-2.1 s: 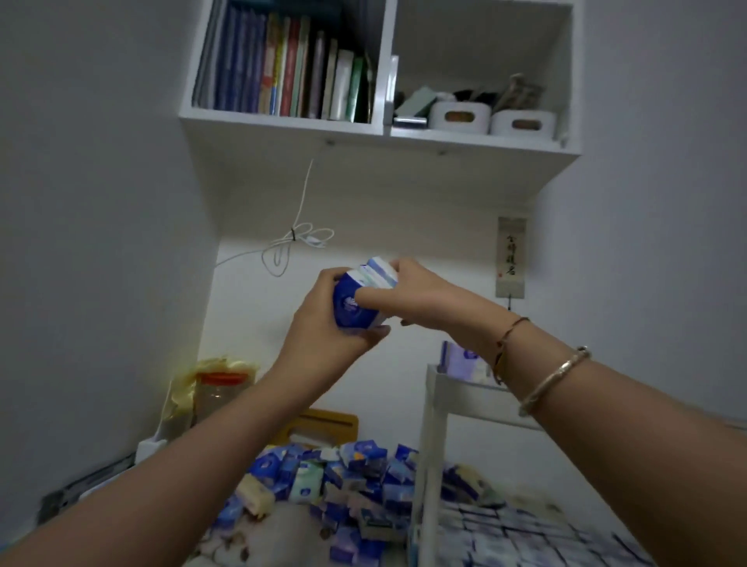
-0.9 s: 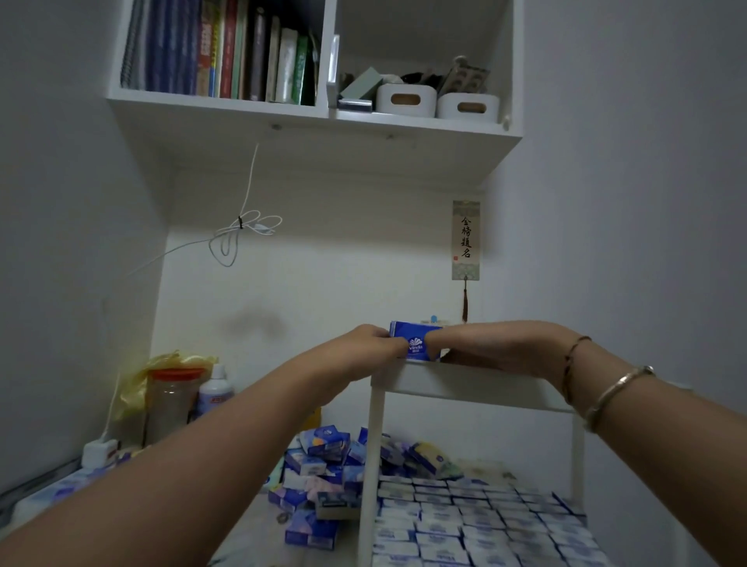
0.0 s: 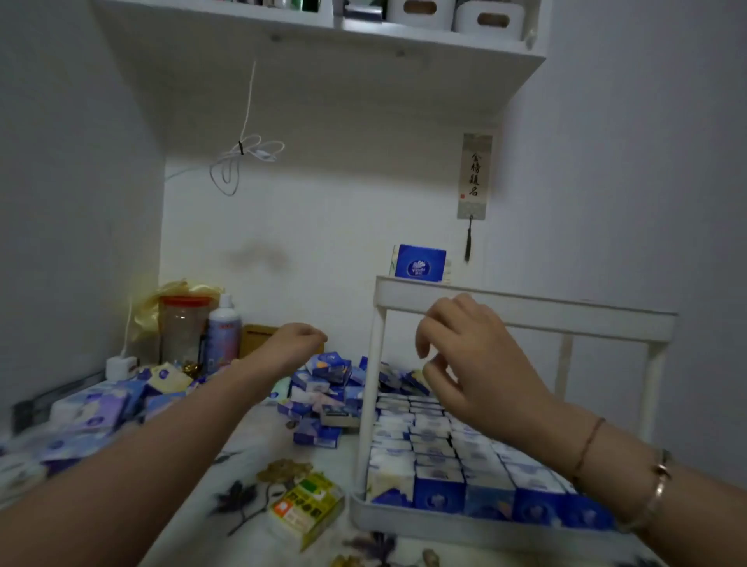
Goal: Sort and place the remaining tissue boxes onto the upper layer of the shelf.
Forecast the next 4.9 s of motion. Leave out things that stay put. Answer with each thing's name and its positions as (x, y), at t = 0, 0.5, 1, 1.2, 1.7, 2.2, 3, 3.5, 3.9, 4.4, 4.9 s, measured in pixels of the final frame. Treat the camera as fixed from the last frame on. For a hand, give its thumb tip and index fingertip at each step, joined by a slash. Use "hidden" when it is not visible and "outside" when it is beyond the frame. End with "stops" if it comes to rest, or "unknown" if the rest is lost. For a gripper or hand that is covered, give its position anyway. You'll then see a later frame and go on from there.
cream and teal tissue pack: (340, 419) (348, 421) (333, 397) (352, 404) (357, 419) (361, 429) hidden hidden hidden (369, 438) (369, 438)
dark blue tissue pack with white end: (316, 435) (316, 435) (316, 435) (316, 435) (316, 435) (316, 435) (316, 435) (314, 445) (248, 409) (164, 401) (167, 407)
blue and peach tissue pack: hidden (166, 417) (166, 417) (166, 417) (166, 417) (166, 417) (166, 417) (166, 417) (166, 417) (177, 393) (188, 368)
left hand: (320, 334)/(330, 341) (356, 425)/(346, 396) (341, 399)/(344, 385) (357, 402)/(365, 393) (370, 432)/(367, 398) (369, 447)/(374, 413) (367, 458)/(379, 422) (325, 460)/(328, 427) (274, 418)/(256, 395) (199, 403)/(149, 380) (186, 422)/(159, 375)
right hand: (432, 358)/(430, 357) (360, 409)/(353, 416) (355, 426)/(350, 422) (350, 428)/(341, 423) (359, 415)/(367, 411) (362, 417)/(371, 411) (371, 416)/(379, 419) (404, 411)/(411, 421) (299, 424)/(307, 435) (222, 416)/(221, 408) (180, 428)/(194, 409)

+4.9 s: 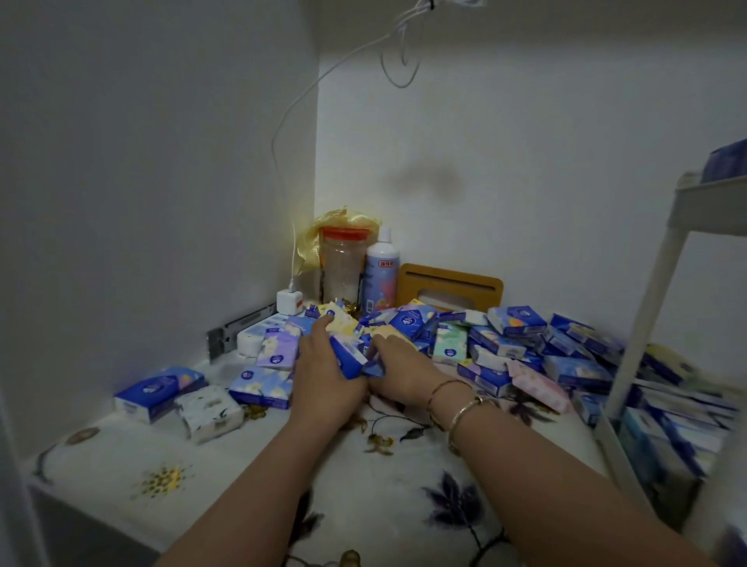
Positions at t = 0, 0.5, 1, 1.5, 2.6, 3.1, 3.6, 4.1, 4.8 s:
dark blue tissue pack with white end: (348, 355) (376, 295) outside outside outside outside stops
blue and peach tissue pack: (380, 315) (398, 281) outside hidden hidden hidden hidden hidden hidden
blue and lilac tissue pack: (372, 358) (420, 278) outside outside hidden hidden hidden hidden hidden
light blue floral tissue pack: (261, 387) (261, 387) (261, 387) (261, 387) (261, 387) (261, 387) (261, 387) (261, 387) (275, 369)
purple tissue pack: (279, 348) (279, 348) (279, 348) (279, 348) (279, 348) (279, 348) (279, 348) (279, 348) (290, 333)
white leaf-print tissue pack: (209, 413) (209, 413) (209, 413) (209, 413) (209, 413) (209, 413) (209, 413) (209, 413) (242, 387)
left hand: (366, 374)/(333, 315) (414, 313)/(378, 258) outside outside outside/(745, 157) (660, 106)/(624, 118) (355, 202)/(370, 203) (249, 367)/(248, 345) (293, 384)/(259, 327)
right hand: (357, 378)/(367, 357) (418, 292)/(413, 270) outside outside outside outside (555, 138)/(479, 99) (358, 365)/(332, 339) (276, 340)/(313, 312)

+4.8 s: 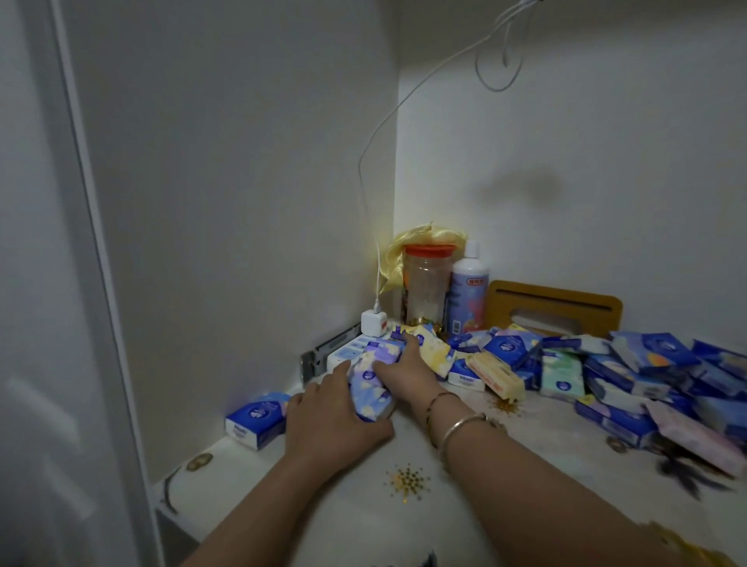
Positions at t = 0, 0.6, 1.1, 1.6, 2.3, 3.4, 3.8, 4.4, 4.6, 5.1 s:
light blue floral tissue pack: (370, 397) (395, 374) (647, 185) hidden outside outside stops
purple tissue pack: (378, 357) (436, 339) (711, 191) hidden hidden hidden hidden hidden hidden hidden
white leaf-print tissue pack: (349, 423) (372, 399) hidden hidden hidden outside outside outside outside outside
left hand: (393, 417)/(351, 352) (414, 405)/(383, 333) (591, 249)/(737, 59) unknown
right hand: (367, 365)/(400, 334) (430, 350)/(441, 311) (636, 140)/(617, 148) unknown

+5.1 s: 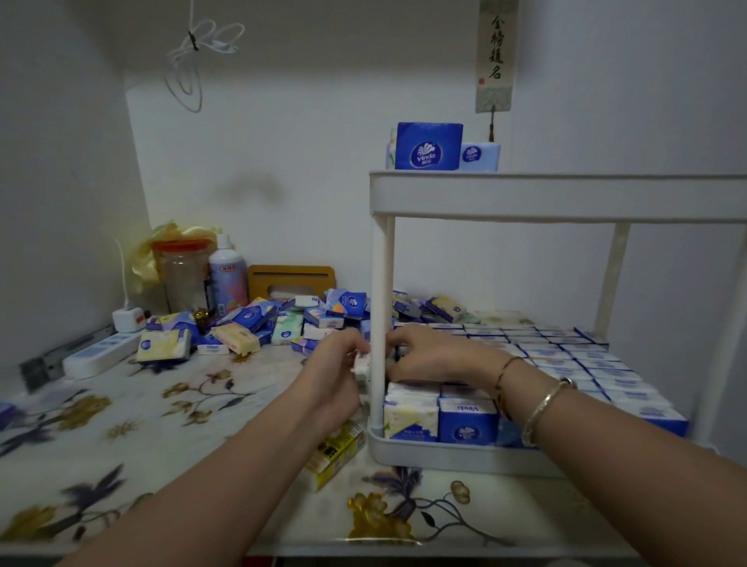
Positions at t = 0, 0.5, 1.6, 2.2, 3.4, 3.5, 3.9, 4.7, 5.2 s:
white leaf-print tissue pack: (362, 369) (364, 372) (362, 388) (392, 380) hidden hidden hidden hidden hidden
left hand: (372, 355)/(387, 351) (378, 360)/(390, 357) (389, 376)/(396, 370) (408, 357)/(404, 349) (388, 362)/(393, 367) (388, 361)/(395, 365) (378, 337)/(388, 331) (164, 365)/(192, 355) (167, 361)/(137, 324)
right hand: (374, 376)/(364, 366) (388, 365)/(391, 355) (399, 346)/(386, 340) (402, 327)/(393, 332) (397, 345)/(409, 325) (397, 345)/(405, 323) (410, 328)/(417, 346) (223, 339)/(234, 350) (205, 347)/(200, 338)

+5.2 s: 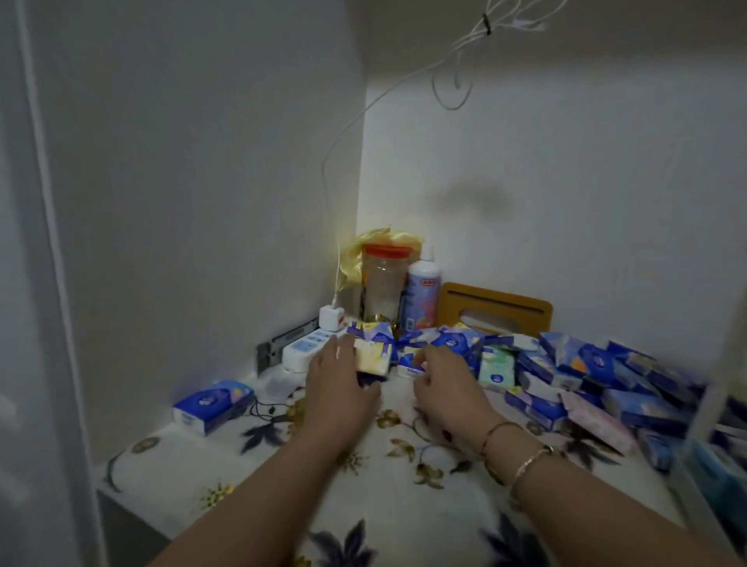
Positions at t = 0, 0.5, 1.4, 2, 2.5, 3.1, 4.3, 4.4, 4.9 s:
yellow tissue pack: (371, 357) (347, 334) (353, 345) (340, 351) (380, 332) (536, 146) outside outside outside
blue tissue pack with pastel pattern: (373, 333) (382, 340) (368, 312) (357, 345) (399, 330) (562, 134) hidden hidden hidden
light blue and yellow tissue pack: (455, 344) (455, 344) (455, 344) (451, 337) (425, 324) (603, 104) hidden hidden hidden
left hand: (380, 379)/(354, 330) (361, 342)/(339, 334) (342, 320)/(367, 330) (348, 320)/(347, 325) (413, 337)/(388, 305) (568, 190)/(551, 122) outside outside outside
right hand: (422, 375)/(413, 361) (379, 354)/(387, 314) (379, 319)/(387, 300) (450, 367)/(432, 329) (420, 317)/(426, 314) (529, 123)/(549, 142) outside outside unknown

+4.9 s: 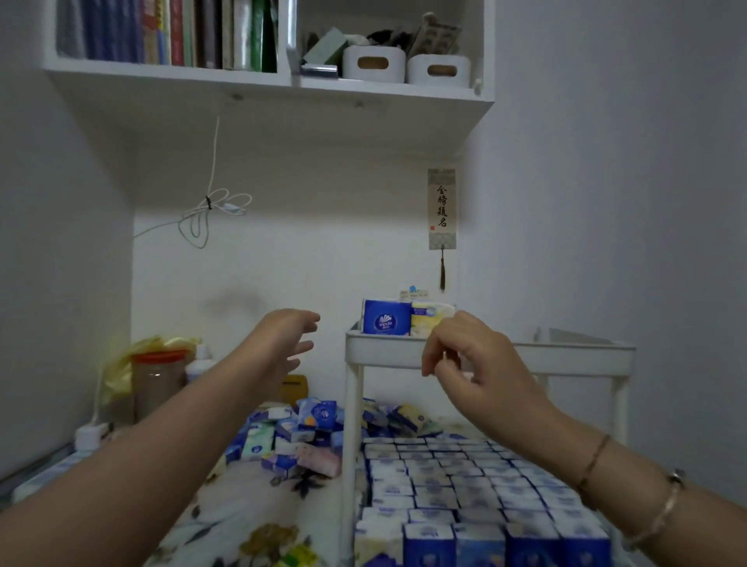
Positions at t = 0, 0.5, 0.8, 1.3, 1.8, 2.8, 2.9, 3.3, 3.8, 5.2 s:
dark blue tissue pack with orange spot: hidden hidden (286, 428) (283, 427) (275, 428) (277, 429) (279, 427) (287, 435) (356, 431) hidden
bunch of light blue and yellow tissue packs: hidden hidden hidden (330, 405) (339, 420) (349, 406) (358, 404) (394, 413) (423, 436) (460, 327)
left hand: (314, 321)/(317, 319) (292, 435)/(300, 425) (298, 449)/(306, 431) (315, 437)/(303, 402) (284, 429)/(274, 428) (285, 433)/(271, 411) (288, 432)/(275, 411) (296, 437)/(283, 421) (368, 418)/(370, 415) (439, 277)/(443, 268)
right hand: (441, 357)/(430, 372) (390, 420)/(385, 433) (354, 435)/(352, 427) (327, 413)/(330, 409) (333, 406)/(326, 420) (356, 398)/(360, 386) (368, 397)/(368, 390) (392, 409)/(396, 414) (428, 428)/(420, 409) (468, 306)/(466, 299)

